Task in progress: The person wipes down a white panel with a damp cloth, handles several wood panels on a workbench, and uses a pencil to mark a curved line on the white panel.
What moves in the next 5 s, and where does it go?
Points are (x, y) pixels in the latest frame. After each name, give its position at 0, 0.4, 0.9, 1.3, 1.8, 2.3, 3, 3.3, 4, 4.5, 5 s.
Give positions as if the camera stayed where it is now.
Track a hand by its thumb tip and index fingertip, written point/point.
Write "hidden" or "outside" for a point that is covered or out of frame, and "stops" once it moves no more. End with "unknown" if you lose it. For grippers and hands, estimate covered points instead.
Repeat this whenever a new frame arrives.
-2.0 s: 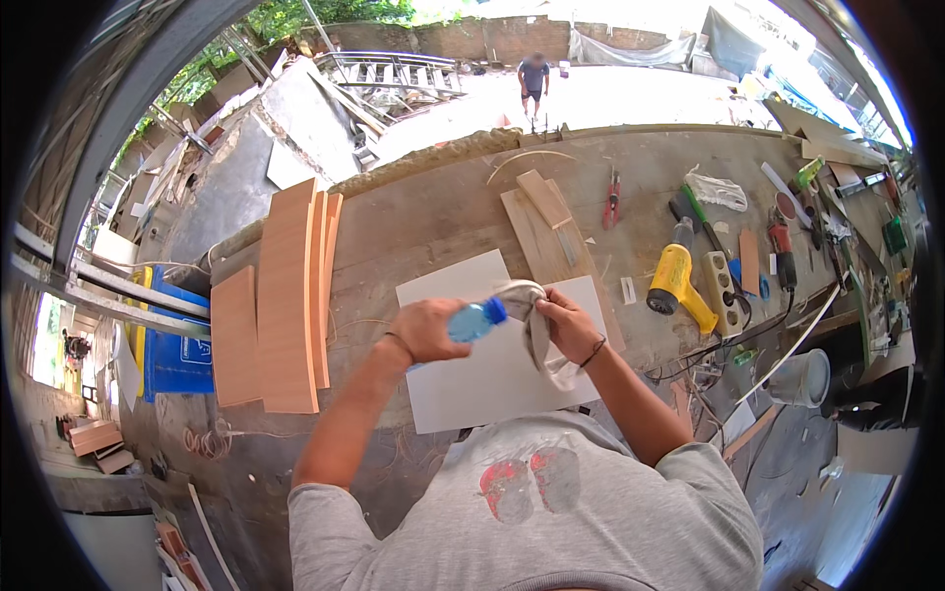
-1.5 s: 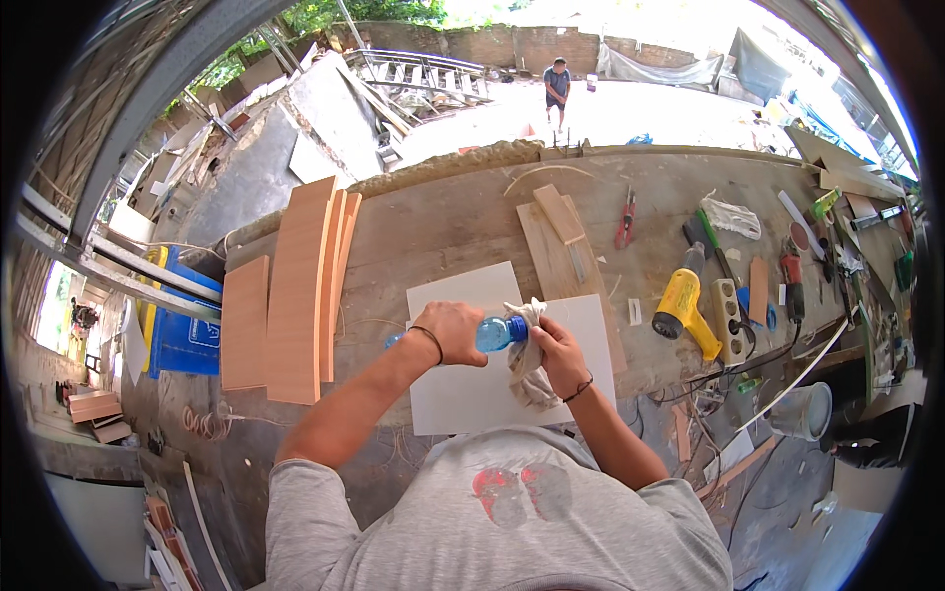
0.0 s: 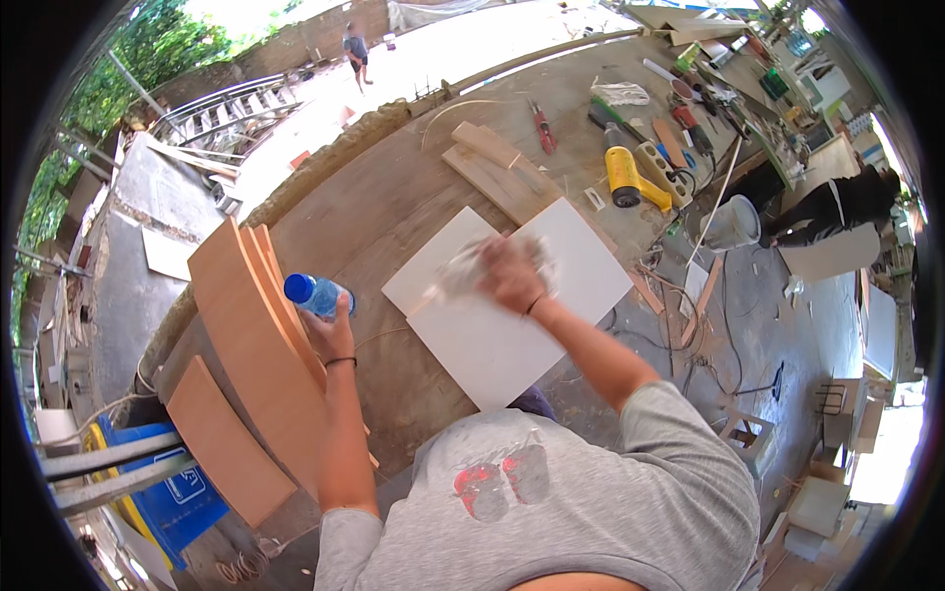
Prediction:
off-white cloth rag: (487, 270) (526, 273) (540, 312) (464, 355) (487, 370) (527, 339) (484, 368) (514, 353) (506, 361) (526, 330) (589, 245)
left hand: (346, 296)/(300, 293) (460, 346)/(427, 311) (461, 333)/(439, 305) (443, 306)/(442, 308) (448, 308)/(448, 308) (439, 299)/(435, 287) (475, 322)/(445, 291) stops
right hand: (479, 284)/(485, 245) (480, 288)/(488, 254) (528, 352)/(543, 317) (488, 374)/(479, 345) (519, 371)/(507, 341) (501, 310)/(499, 276) (511, 379)/(494, 356) (530, 370)/(513, 352) (529, 380)/(509, 362) (538, 352)/(529, 328) (590, 260)/(588, 242)

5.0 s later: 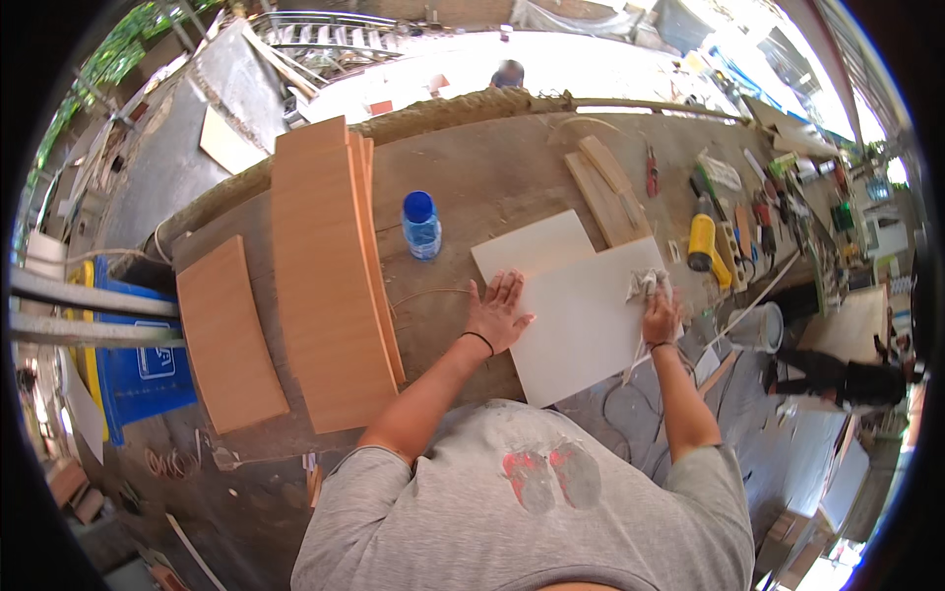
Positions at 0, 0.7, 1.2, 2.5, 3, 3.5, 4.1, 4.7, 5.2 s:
off-white cloth rag: (647, 287) (400, 190) (424, 222) stops
large white and wood-veneer panel: (582, 318) (582, 318) (589, 309) (635, 349) (654, 360) (588, 420) (471, 549) (210, 434) (232, 327)
left hand: (531, 316)/(517, 273) (527, 320)/(514, 280) (524, 317)/(508, 275) (569, 365)/(566, 351) (542, 315)/(530, 316) (398, 366)/(445, 338) (384, 410)/(351, 371) (281, 332)/(309, 331) (229, 272)/(264, 262)
right hand: (645, 300)/(648, 284) (431, 227)/(424, 191) (633, 336)/(649, 327) (652, 364)/(629, 347) (655, 395)/(642, 380) (622, 462)/(620, 433) (587, 505)/(580, 476) (363, 427)/(374, 375) (393, 334)/(409, 331)

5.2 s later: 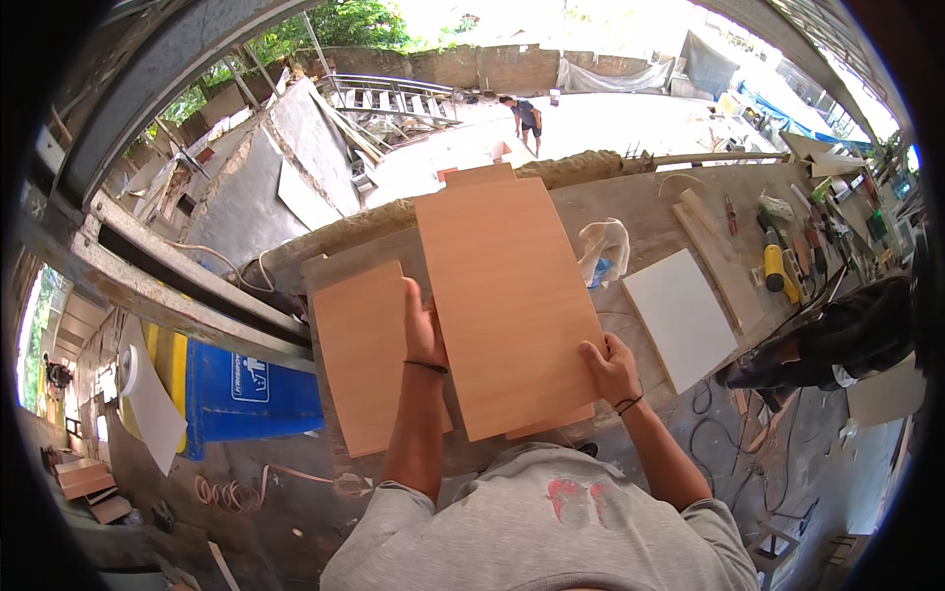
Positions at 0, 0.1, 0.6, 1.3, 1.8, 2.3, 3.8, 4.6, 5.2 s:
large white and wood-veneer panel: (511, 303) (510, 309) (513, 298) (515, 293) (519, 297) (522, 298) (538, 294) stops
smaller white and wood-veneer panel: (365, 358) (365, 358) (365, 358) (374, 359) (377, 355) (372, 360) (805, 340) (730, 341) (715, 341)
left hand: (422, 282)/(461, 277) (430, 282)/(460, 279) (457, 283)/(466, 283) (352, 379)/(312, 387) (370, 383)/(316, 383) (329, 376)/(326, 375) (741, 303)/(744, 265) (710, 379)/(726, 355) (709, 392)/(710, 364)
right hand: (581, 343)/(586, 344) (576, 348)/(584, 350) (581, 337)/(588, 335) (589, 351)/(589, 346) (588, 362)/(586, 357) (583, 362)/(579, 359) (721, 446)/(715, 440) (719, 480)/(714, 476) (731, 402)/(724, 401)

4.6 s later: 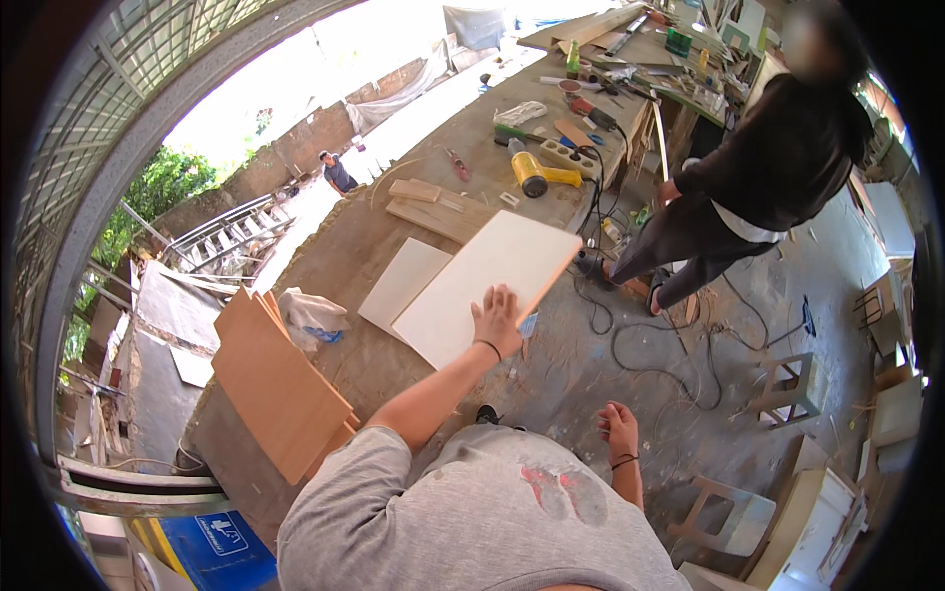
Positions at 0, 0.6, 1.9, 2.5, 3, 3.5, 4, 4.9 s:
small white edge trimmer: (509, 199) (509, 199) (522, 198) (584, 234) (601, 257) (590, 264) (583, 256) (578, 246)
left hand: (511, 329)/(512, 296) (528, 337)/(513, 312) (474, 311)/(455, 291) (467, 311)/(445, 292) (466, 313)/(443, 296) (462, 316)/(452, 290) (469, 313)/(460, 288) (478, 307)/(469, 282)
right hand: (609, 405)/(605, 403) (558, 330)/(559, 332) (523, 225)/(523, 208) (591, 241)/(588, 238) (604, 262)/(602, 258) (585, 263)/(586, 264) (594, 257)/(587, 254) (582, 249)/(594, 242)

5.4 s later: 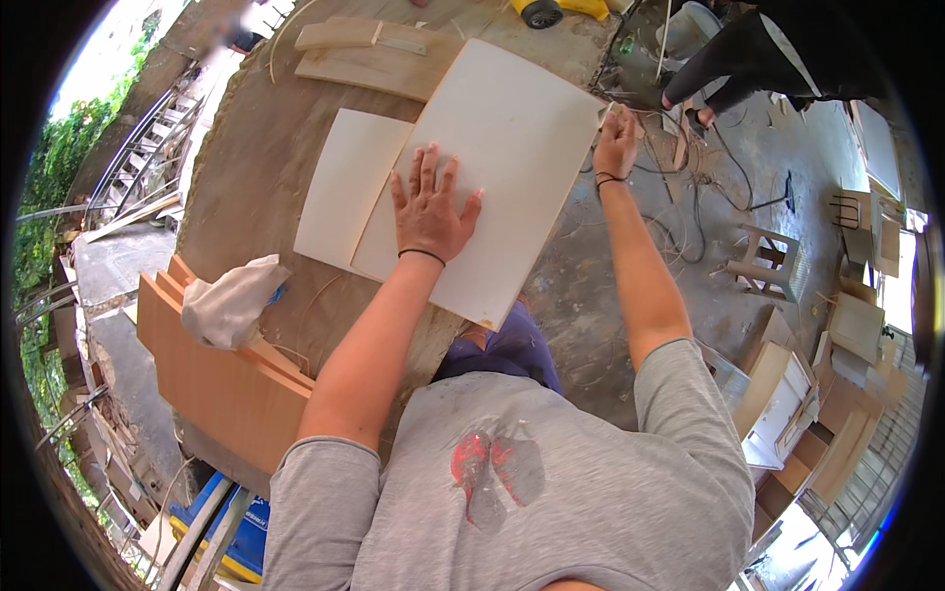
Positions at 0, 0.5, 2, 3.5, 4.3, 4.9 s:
smaller white and wood-veneer panel: (480, 180) (480, 180) (465, 164) (428, 186) stops
small white edge trimmer: (607, 115) (590, 149) (488, 282) (552, 162) (562, 181) (583, 188)
right hand: (605, 113)/(619, 107) (590, 148)/(604, 139) (483, 287)/(505, 264) (543, 155)/(541, 163) (562, 179)/(550, 171) (588, 181)/(587, 175)

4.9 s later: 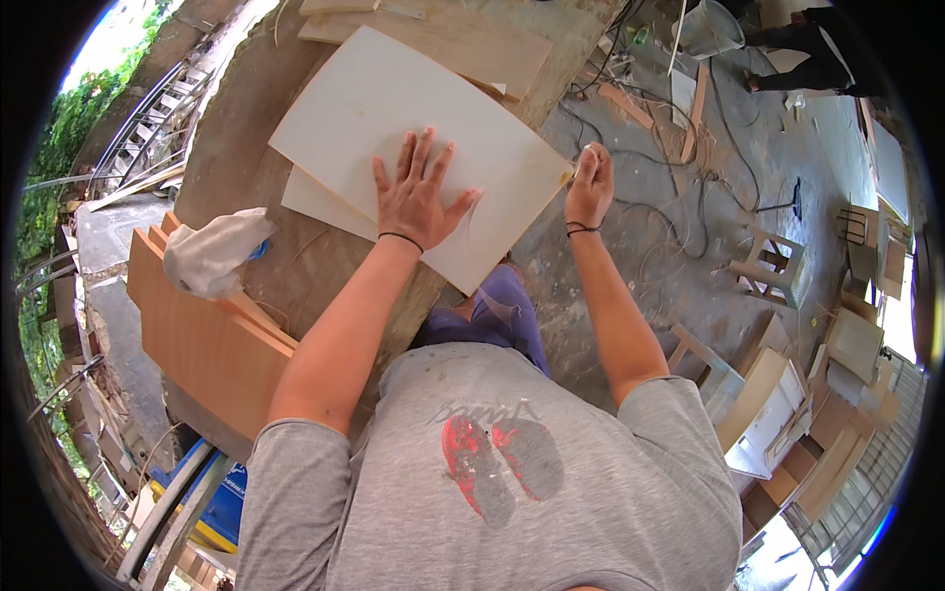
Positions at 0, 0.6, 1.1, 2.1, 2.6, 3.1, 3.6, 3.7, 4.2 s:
smaller white and wood-veneer panel: (421, 155) (421, 155) (421, 155) (448, 134) (462, 123) (501, 96) (447, 126) (441, 131) (453, 132)
small white edge trimmer: (580, 160) (571, 178) (514, 243) (559, 233) (575, 226) (630, 170) (588, 90) (574, 77) (566, 66)
right hand: (586, 152)/(585, 147) (583, 165)/(588, 162) (519, 239)/(527, 230) (563, 234)/(567, 223) (571, 222)/(573, 209) (632, 159)/(622, 152) (593, 82)/(579, 82) (577, 68)/(562, 71) (564, 59)/(554, 62)

